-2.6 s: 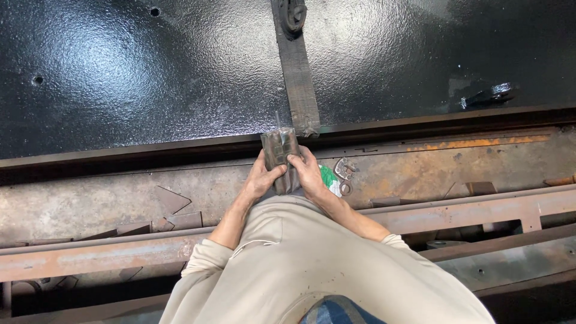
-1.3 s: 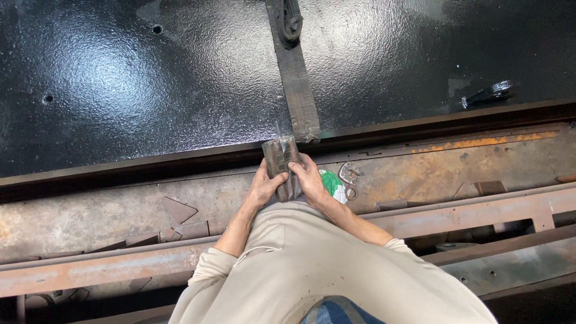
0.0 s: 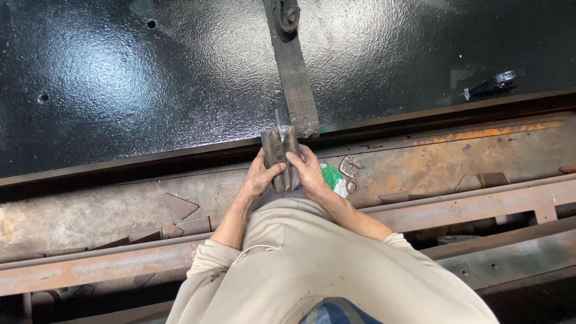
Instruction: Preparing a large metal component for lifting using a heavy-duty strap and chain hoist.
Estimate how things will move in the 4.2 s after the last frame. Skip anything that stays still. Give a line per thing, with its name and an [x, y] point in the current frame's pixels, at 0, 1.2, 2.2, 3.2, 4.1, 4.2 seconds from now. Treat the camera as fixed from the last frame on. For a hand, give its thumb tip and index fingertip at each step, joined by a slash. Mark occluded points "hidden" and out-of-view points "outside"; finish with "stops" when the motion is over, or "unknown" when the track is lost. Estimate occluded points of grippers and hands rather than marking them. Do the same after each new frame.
plastic-wrapped hoist remote control: [282, 157] [271, 133] [290, 157] [286, 164] stops
left hand: [283, 166]/[279, 144] [275, 149]/[268, 120] [291, 168]/[287, 141] [289, 174]/[284, 153] stops
right hand: [288, 154]/[287, 144] [280, 135]/[280, 119] [297, 158]/[298, 142] [292, 164]/[294, 146] stops

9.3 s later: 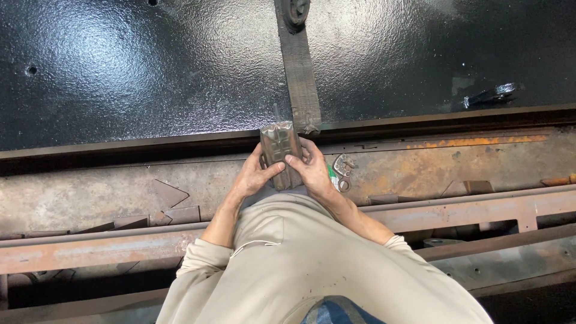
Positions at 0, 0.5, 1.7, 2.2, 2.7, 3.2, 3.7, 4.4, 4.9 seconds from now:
plastic-wrapped hoist remote control: [282, 153] [280, 155] [277, 156] [278, 155] [280, 156] [279, 156] [278, 154] [278, 151] [273, 124]
left hand: [283, 166]/[277, 139] [280, 167]/[275, 141] [277, 166]/[274, 144] [278, 166]/[274, 142] [279, 166]/[276, 143] [277, 165]/[273, 143] [277, 164]/[274, 143] [276, 160]/[272, 139] [277, 138]/[265, 109]
right hand: [288, 158]/[292, 139] [287, 159]/[289, 141] [287, 158]/[286, 141] [288, 157]/[286, 141] [289, 157]/[288, 141] [288, 155]/[286, 140] [288, 155]/[287, 140] [289, 151]/[291, 135] [285, 128]/[288, 105]

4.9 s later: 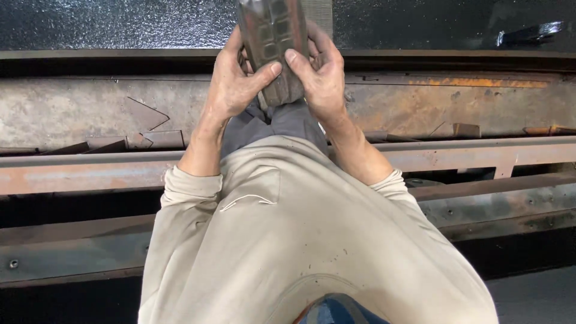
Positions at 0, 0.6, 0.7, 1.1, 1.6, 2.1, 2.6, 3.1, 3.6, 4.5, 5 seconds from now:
plastic-wrapped hoist remote control: [275, 45] [274, 45] [273, 55] [275, 70] [280, 56] [278, 56] [275, 56] [273, 56] [270, 70] [268, 69] [265, 52]
left hand: [279, 66]/[264, 21] [279, 71]/[264, 26] [278, 75]/[265, 33] [278, 88]/[268, 53] [281, 77]/[270, 38] [271, 63]/[265, 27] [259, 58]/[259, 25] [253, 54]/[258, 26] [257, 62]/[259, 38] [268, 50]/[270, 37] [269, 43]/[259, 22]
right hand: [290, 53]/[297, 18] [287, 54]/[294, 25] [287, 59]/[295, 30] [286, 72]/[294, 48] [294, 65]/[303, 35] [290, 59]/[298, 24] [287, 61]/[297, 26] [283, 61]/[292, 27] [277, 73]/[288, 42] [280, 73]/[291, 42] [279, 64]/[288, 25]

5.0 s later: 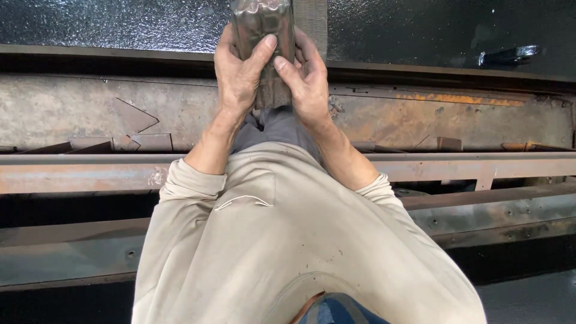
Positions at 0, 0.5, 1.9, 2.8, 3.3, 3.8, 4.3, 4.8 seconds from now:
plastic-wrapped hoist remote control: [266, 50] [251, 78] [223, 70] [191, 47] [204, 61] [217, 71] stops
left hand: [271, 40]/[261, 22] [255, 63]/[244, 50] [221, 51]/[210, 43] [186, 28]/[178, 24] [199, 44]/[192, 40] [214, 53]/[208, 49] [217, 58]/[209, 53] [217, 59]/[209, 54]
right hand: [279, 61]/[289, 26] [260, 85]/[264, 54] [267, 123]/[265, 108] [309, 61]/[305, 67] [322, 66]/[313, 79] [333, 76]/[322, 88] stops

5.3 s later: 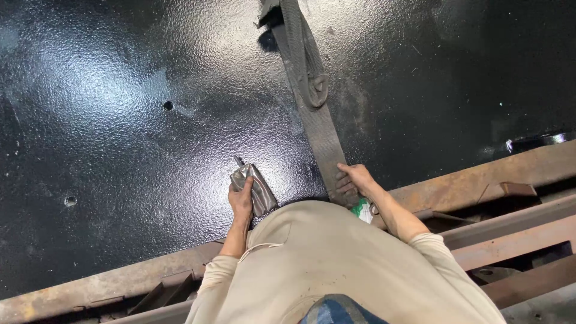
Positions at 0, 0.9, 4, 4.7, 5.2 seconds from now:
plastic-wrapped hoist remote control: [254, 188] [255, 189] [300, 146] [297, 161] [301, 159]
grey heavy-duty lifting strap: [314, 109] [314, 109] [314, 109] [314, 109] [315, 141]
steel hoist hook with chain: hidden hidden hidden [338, 81] [318, 111]
left hand: [250, 178]/[246, 177] [252, 179]/[246, 178] [298, 136]/[299, 129] [295, 151]/[296, 141] [307, 152]/[298, 130]

